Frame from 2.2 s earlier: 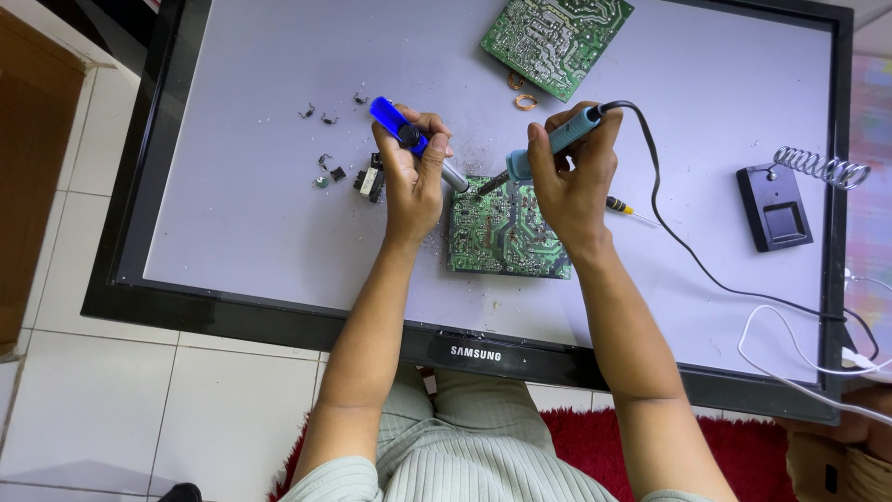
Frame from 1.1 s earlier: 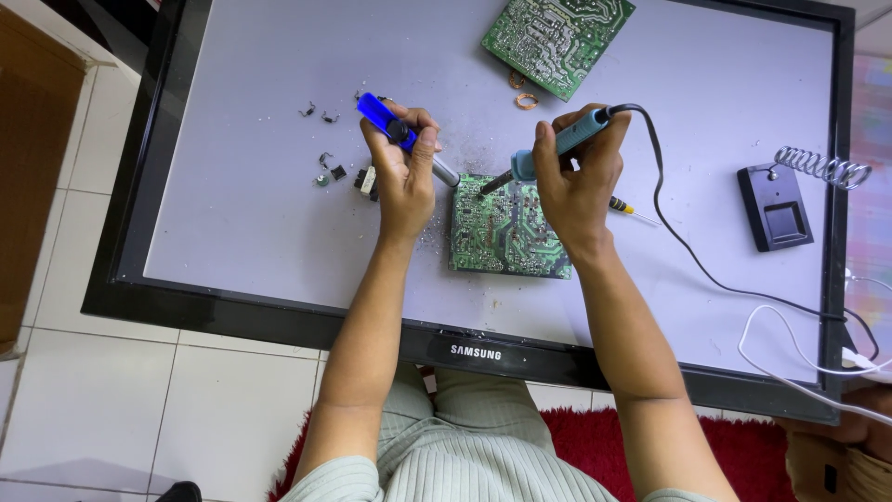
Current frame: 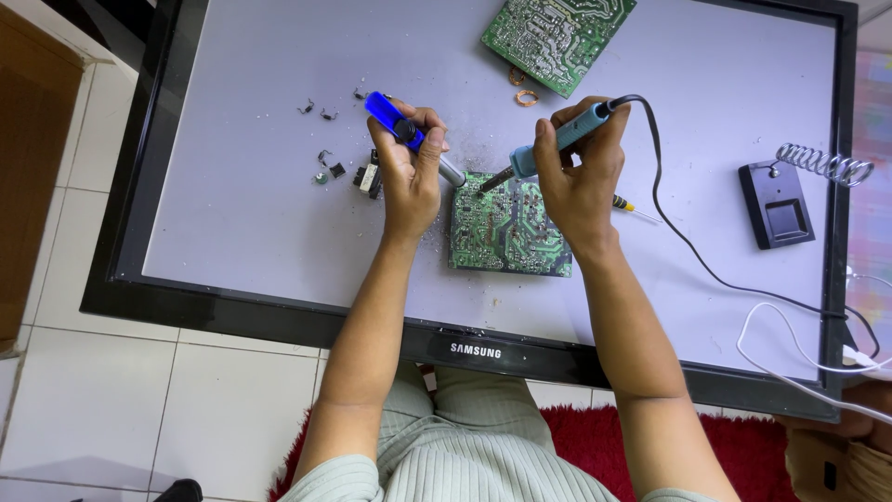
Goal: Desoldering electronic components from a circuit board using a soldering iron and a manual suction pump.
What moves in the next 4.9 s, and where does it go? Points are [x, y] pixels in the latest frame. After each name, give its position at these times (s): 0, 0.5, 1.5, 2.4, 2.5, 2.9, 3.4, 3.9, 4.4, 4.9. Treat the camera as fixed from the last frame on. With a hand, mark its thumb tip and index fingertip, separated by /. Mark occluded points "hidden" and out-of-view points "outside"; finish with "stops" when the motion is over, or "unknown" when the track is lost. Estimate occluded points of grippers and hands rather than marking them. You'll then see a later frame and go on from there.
light blue soldering iron: [552, 145] [551, 145] [550, 146] [551, 150] [551, 150] [559, 144] [569, 144] [570, 141] [592, 136] [585, 150]
blue and silver desoldering pump: [414, 138] [418, 140] [425, 141] [428, 140] [428, 140] [435, 141] [456, 139] [480, 138] [444, 114] [438, 143]
left hand: [432, 127]/[413, 115] [435, 129]/[415, 117] [444, 130]/[425, 118] [449, 130]/[430, 117] [449, 131]/[432, 118] [454, 130]/[437, 120] [477, 130]/[461, 117] [503, 138]/[496, 129] [442, 96]/[469, 110] [423, 105]/[455, 150]
right hand: [546, 120]/[575, 110] [546, 120]/[574, 109] [547, 125]/[572, 116] [548, 133]/[568, 125] [548, 134]/[568, 124] [564, 123]/[582, 114] [571, 119]/[590, 110] [566, 122]/[590, 113] [595, 117]/[622, 111] [587, 128]/[607, 123]

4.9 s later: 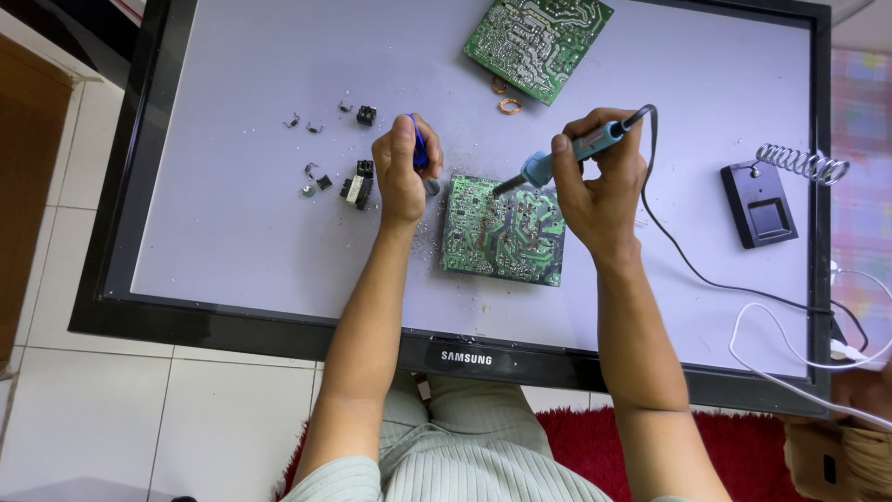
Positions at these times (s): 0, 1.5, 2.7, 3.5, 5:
light blue soldering iron: [563, 156] [549, 152] [566, 144] [582, 146] [540, 191]
blue and silver desoldering pump: [420, 153] [423, 132] [447, 129] [478, 140] [441, 138]
left hand: [403, 116]/[437, 160] [450, 125]/[429, 106] [469, 119]/[455, 107] [502, 140]/[492, 132] [445, 121]/[466, 147]
right hand: [564, 135]/[583, 130] [542, 134]/[564, 132] [567, 119]/[594, 116] [586, 115]/[611, 111] [527, 189]/[539, 179]

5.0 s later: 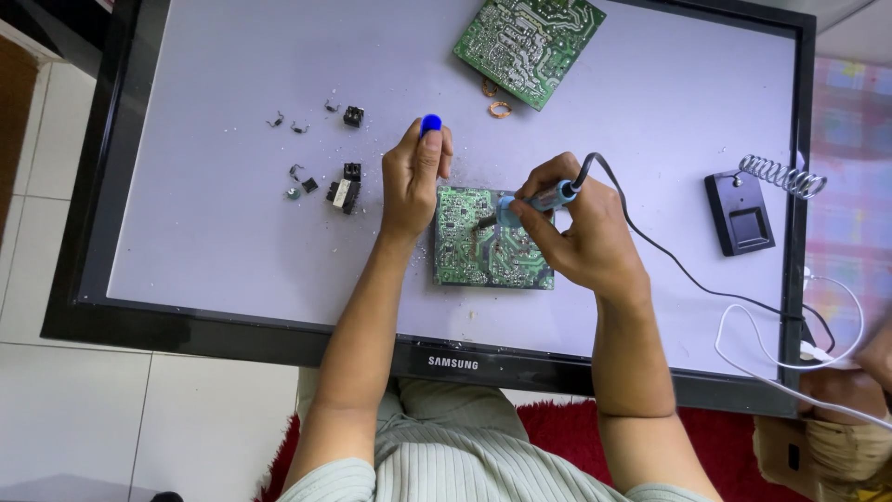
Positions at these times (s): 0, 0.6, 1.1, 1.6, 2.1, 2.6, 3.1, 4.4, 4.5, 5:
light blue soldering iron: [530, 204] [534, 231] [544, 219] [563, 200] [577, 205] [566, 199] [534, 188] [515, 188] stops
blue and silver desoldering pump: [431, 146] [422, 143] [428, 155] [442, 172] [469, 182] [399, 162] [400, 173] [394, 169] [385, 165] [380, 168]
left hand: [435, 129]/[456, 155] [427, 134]/[445, 136] [457, 149]/[433, 124] [462, 166]/[447, 151] [496, 186]/[483, 172] [425, 150]/[412, 140] [392, 157]/[425, 187] [424, 165]/[412, 146] [416, 158]/[393, 137] [398, 156]/[380, 142]
right hand: [516, 201]/[529, 193] [527, 243]/[522, 238] [539, 234]/[535, 227] [556, 205]/[557, 191] [569, 208]/[573, 192] [560, 198]/[568, 182] [538, 181]/[553, 169] [506, 181]/[534, 171] [506, 180]/[533, 170] [512, 177]/[540, 167]

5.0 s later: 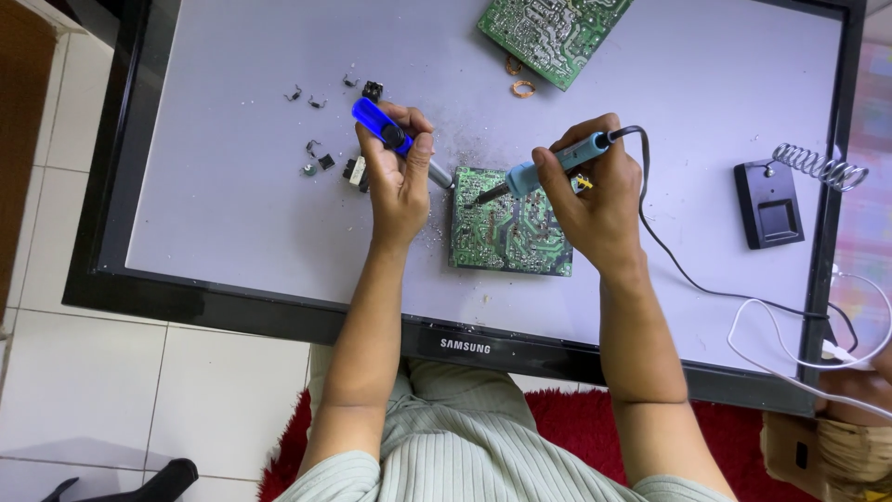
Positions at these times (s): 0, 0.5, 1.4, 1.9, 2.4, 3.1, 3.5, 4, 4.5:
light blue soldering iron: [546, 166] [554, 163] [558, 161] [560, 158] [578, 161] [567, 167] [556, 172] [554, 174] [563, 168]
blue and silver desoldering pump: [401, 144] [419, 149] [430, 153] [432, 153] [444, 156] [417, 146] [420, 161] [441, 151] [443, 149]
left hand: [421, 132]/[403, 116] [441, 141]/[424, 125] [453, 144]/[436, 128] [455, 146]/[440, 130] [468, 149]/[454, 135] [438, 138]/[433, 129] [412, 146]/[441, 178] [446, 140]/[465, 147] [448, 143]/[469, 142]
right hand: [538, 157]/[569, 147] [551, 147]/[577, 140] [560, 144]/[581, 137] [567, 134]/[588, 132] [584, 134]/[605, 138] [576, 143]/[592, 140] [558, 150]/[576, 146] [555, 158]/[574, 149] [565, 153]/[586, 143]

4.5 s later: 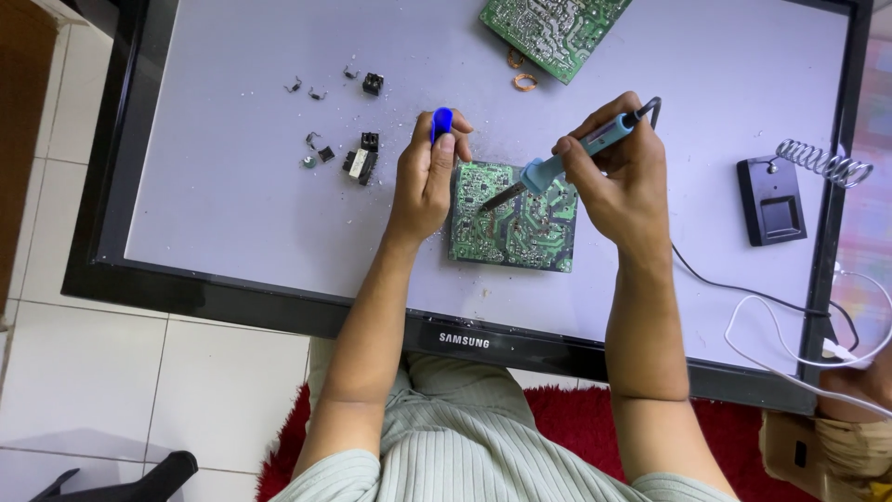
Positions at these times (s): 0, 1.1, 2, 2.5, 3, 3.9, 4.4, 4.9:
light blue soldering iron: [562, 162] [583, 158] [577, 166] [551, 171] [554, 168] [567, 158] [578, 158] [574, 168]
blue and silver desoldering pump: [442, 142] [446, 157] [429, 152] [413, 161] [442, 153] [425, 155] [451, 161] [470, 168]
left hand: [447, 137]/[467, 136] [472, 156]/[460, 135] [456, 148]/[448, 138] [389, 143]/[428, 175] [450, 144]/[469, 153] [450, 160]/[438, 135] [478, 169]/[468, 144] [496, 174]/[494, 162]
right hand: [564, 147]/[585, 137] [578, 137]/[609, 143] [575, 151]/[594, 140] [551, 163]/[568, 148] [554, 158]/[571, 145] [570, 135]/[593, 132] [582, 133]/[602, 133] [576, 154]/[592, 142]

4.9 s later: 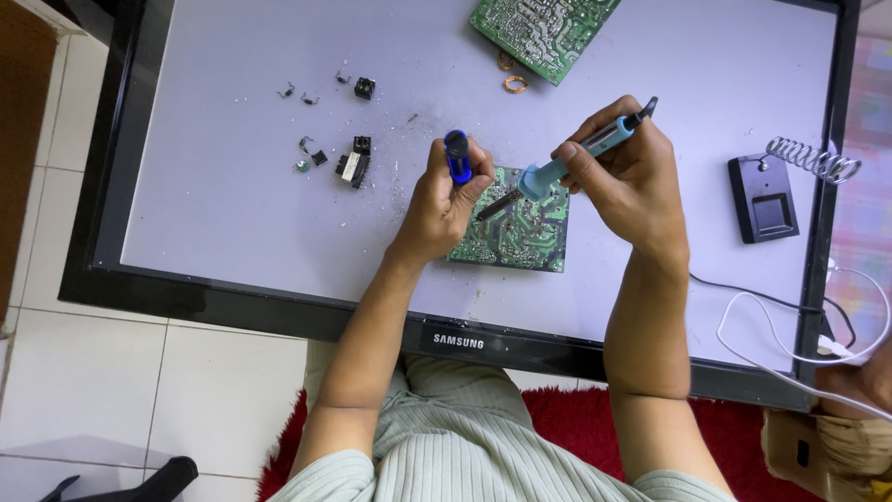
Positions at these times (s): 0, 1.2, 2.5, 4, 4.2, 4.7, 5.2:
light blue soldering iron: [562, 166] [541, 177] [543, 163] [549, 170] [545, 171] [542, 173] [544, 198]
blue and silver desoldering pump: [460, 167] [409, 155] [412, 156] [392, 153] [396, 159] [403, 161] [415, 148]
left hand: [486, 173]/[483, 161] [407, 140]/[435, 167] [442, 155]/[419, 126] [418, 151]/[409, 138] [397, 152]/[415, 155] [399, 147]/[425, 173] [423, 143]/[442, 146]
right hand: [564, 152]/[579, 140] [536, 172]/[545, 157] [545, 133]/[568, 139] [552, 150]/[566, 145] [545, 155]/[562, 145] [542, 158]/[558, 150] [548, 202]/[550, 193]

